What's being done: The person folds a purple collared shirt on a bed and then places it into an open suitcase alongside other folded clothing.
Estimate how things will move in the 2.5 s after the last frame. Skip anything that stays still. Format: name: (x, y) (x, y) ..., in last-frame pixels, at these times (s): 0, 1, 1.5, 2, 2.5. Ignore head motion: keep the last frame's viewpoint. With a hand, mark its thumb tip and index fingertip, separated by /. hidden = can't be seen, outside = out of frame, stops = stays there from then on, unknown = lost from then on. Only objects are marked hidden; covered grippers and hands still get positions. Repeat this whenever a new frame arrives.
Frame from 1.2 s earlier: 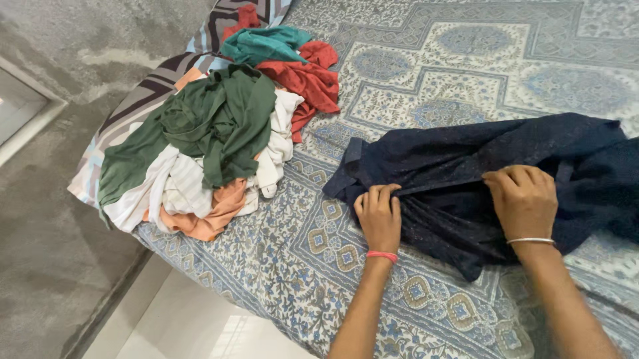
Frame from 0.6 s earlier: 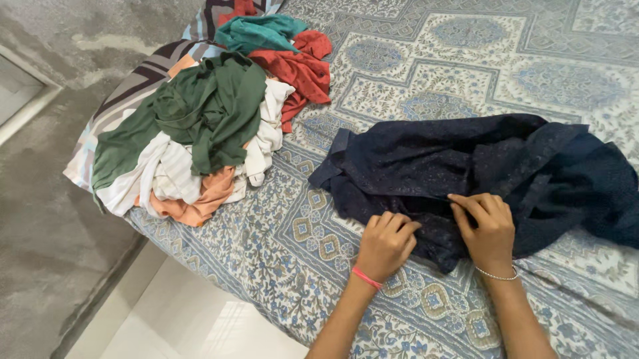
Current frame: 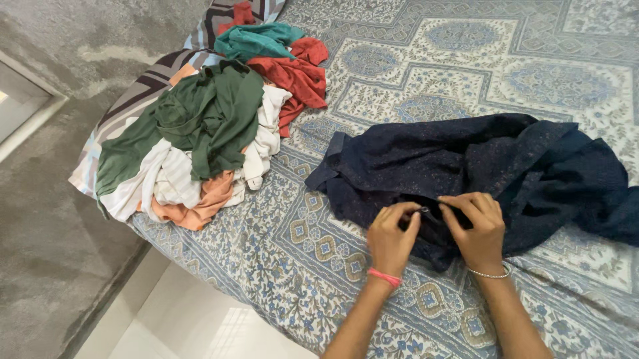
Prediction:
left hand: (420, 215)/(418, 209) (425, 211)/(421, 202) (425, 208)/(413, 196) (429, 209)/(415, 196) (432, 212)/(435, 199)
right hand: (442, 207)/(444, 200) (435, 211)/(436, 203) (433, 216)/(437, 206) (434, 217)/(441, 208) (440, 213)/(445, 204)

